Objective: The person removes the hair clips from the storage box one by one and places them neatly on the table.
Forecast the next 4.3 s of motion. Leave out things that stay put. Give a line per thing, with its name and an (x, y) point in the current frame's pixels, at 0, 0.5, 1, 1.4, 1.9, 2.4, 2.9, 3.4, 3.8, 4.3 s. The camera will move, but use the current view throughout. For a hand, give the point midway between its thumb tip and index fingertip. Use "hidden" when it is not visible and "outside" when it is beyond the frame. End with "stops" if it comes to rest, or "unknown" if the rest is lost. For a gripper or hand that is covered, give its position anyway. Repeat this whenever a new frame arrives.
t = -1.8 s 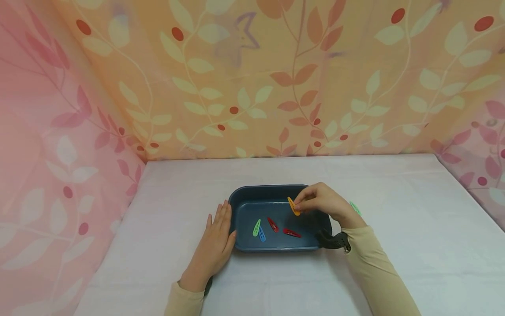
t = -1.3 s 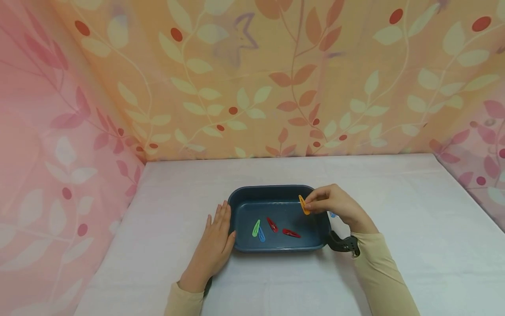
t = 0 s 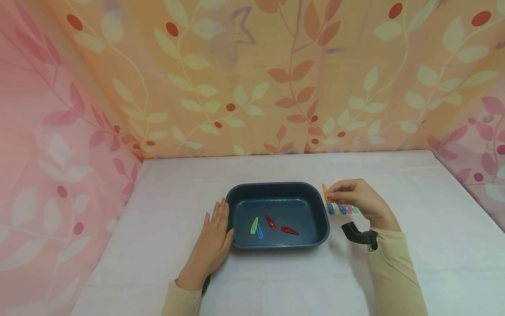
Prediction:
orange hair clip: (326, 194) (333, 192) (341, 193) (346, 195) (353, 197) (358, 201) (359, 203) stops
right hand: (327, 196) (335, 195) (342, 195) (348, 197) (354, 200) (358, 204) stops

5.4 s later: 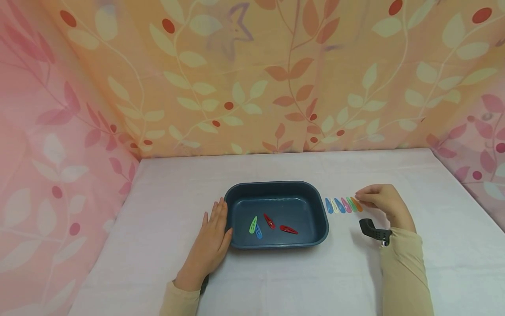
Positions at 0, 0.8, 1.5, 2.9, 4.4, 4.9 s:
right hand: (355, 197) (341, 192) (328, 196) (291, 207) (268, 215) (269, 220)

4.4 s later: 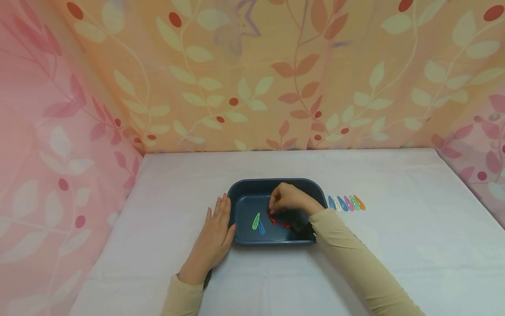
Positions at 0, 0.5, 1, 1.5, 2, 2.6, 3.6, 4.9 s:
red hair clip: (272, 218) (272, 218) (273, 218) (273, 217) (272, 216) (273, 215) (275, 208) (293, 197)
right hand: (271, 212) (273, 217) (273, 218) (273, 218) (272, 217) (270, 215) (272, 207) (292, 198)

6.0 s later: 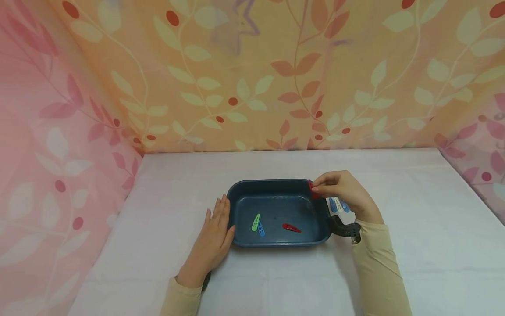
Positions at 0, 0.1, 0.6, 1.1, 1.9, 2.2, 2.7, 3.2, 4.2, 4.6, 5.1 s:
red hair clip: (313, 190) (314, 189) (323, 185) (331, 183) (353, 183) (361, 186) (368, 194) (367, 201) (370, 205) stops
right hand: (312, 189) (313, 188) (324, 185) (332, 184) (354, 183) (362, 186) (368, 195) (368, 201) (371, 198) (356, 190) (339, 187)

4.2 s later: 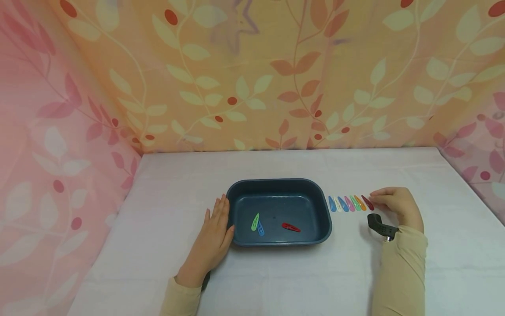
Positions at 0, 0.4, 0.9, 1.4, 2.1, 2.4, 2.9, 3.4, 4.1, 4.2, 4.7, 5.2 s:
red hair clip: (290, 227) (290, 227) (290, 227) (290, 227) (290, 227) (290, 228) (283, 222) (285, 222) (280, 218) stops
right hand: (370, 198) (355, 189) (339, 186) (305, 200) (293, 224) (296, 228) (287, 219) (294, 221) (284, 216) (282, 217) (277, 216) (276, 218)

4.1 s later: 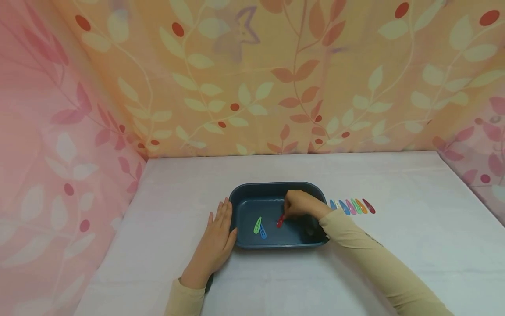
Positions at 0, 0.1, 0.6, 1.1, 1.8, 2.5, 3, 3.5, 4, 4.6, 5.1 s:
red hair clip: (282, 220) (281, 220) (278, 220) (278, 221) (280, 218) (284, 213) (292, 209) (302, 207) (313, 206) (323, 203) (333, 199)
right hand: (286, 219) (284, 220) (278, 219) (278, 221) (278, 218) (282, 212) (291, 208) (303, 206) (314, 206) (324, 203) (333, 200)

